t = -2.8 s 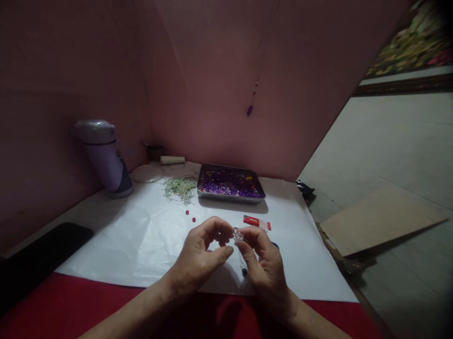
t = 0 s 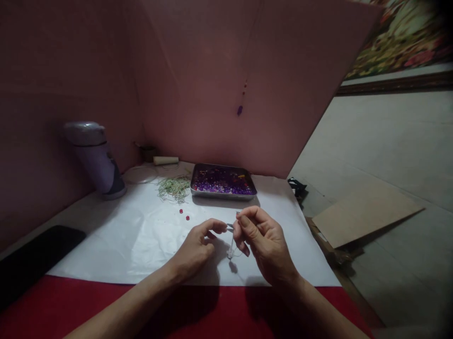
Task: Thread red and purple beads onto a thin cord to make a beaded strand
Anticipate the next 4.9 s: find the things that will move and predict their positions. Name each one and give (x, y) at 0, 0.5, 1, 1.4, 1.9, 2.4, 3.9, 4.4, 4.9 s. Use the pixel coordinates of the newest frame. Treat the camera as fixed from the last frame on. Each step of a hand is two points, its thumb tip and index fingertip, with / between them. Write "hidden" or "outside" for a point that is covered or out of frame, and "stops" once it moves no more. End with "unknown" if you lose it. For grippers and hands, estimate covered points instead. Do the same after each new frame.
thin cord with clear charm and dark bead: (230, 253) (227, 247) (223, 255) (222, 255) (222, 254) (220, 253) hidden hidden hidden
left hand: (211, 250)/(228, 234) (235, 255)/(236, 250) (206, 240)/(217, 231) (220, 232)/(220, 225) (219, 232)/(217, 241) (216, 227)/(215, 236) (213, 192)/(211, 196) (228, 189)/(231, 191) (229, 189)/(231, 191)
right hand: (243, 216)/(242, 221) (250, 211)/(248, 216) (239, 214)/(240, 220) (229, 227)/(230, 234) (225, 235)/(224, 242) (222, 233)/(222, 242) unknown

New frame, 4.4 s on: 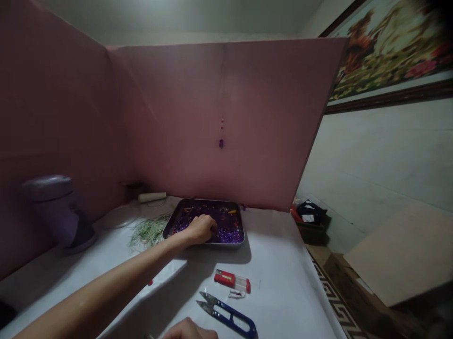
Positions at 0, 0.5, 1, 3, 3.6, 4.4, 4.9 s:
small pale bead: hidden hidden hidden (175, 224) (170, 293) (170, 323) (170, 323)
left hand: (212, 234)/(217, 236) (213, 234)/(216, 237) (202, 231)/(205, 232) (177, 225)/(177, 225) (170, 302)/(174, 292) (170, 328)/(172, 325) (172, 326)/(173, 328)

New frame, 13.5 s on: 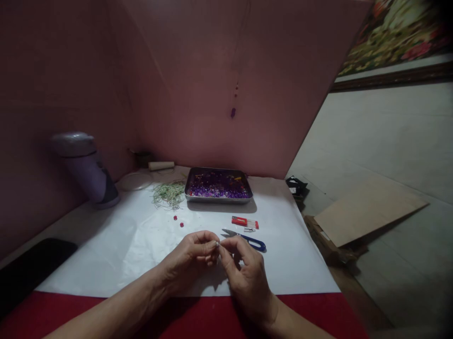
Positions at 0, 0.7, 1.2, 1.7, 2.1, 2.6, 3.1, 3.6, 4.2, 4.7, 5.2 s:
left hand: (219, 244)/(217, 246) (219, 244)/(217, 245) (220, 244)/(218, 246) (218, 239)/(216, 250) (219, 238)/(216, 250) (219, 240)/(216, 249) (219, 241)/(217, 251) (219, 238)/(214, 250) stops

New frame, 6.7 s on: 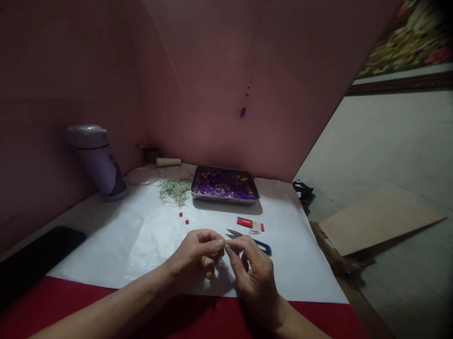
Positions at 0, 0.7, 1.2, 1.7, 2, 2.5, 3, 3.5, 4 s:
thin cord with clear charm and dark bead: (220, 265) (220, 262) (221, 263) (221, 260) (222, 260) (221, 264) (212, 259) (203, 274) (214, 260)
left hand: (226, 241)/(223, 248) (228, 245)/(223, 250) (225, 243)/(222, 251) (222, 233)/(219, 244) (222, 241)/(222, 235) (225, 235)/(223, 241) (223, 227)/(237, 249) (220, 233)/(229, 240) (223, 248)/(223, 250)
right hand: (231, 251)/(225, 250) (232, 253)/(225, 253) (230, 250)/(224, 254) (231, 246)/(228, 250) (231, 245)/(227, 249) (228, 247)/(226, 236) (222, 227)/(222, 233) (222, 228)/(222, 234) (240, 209)/(239, 208)

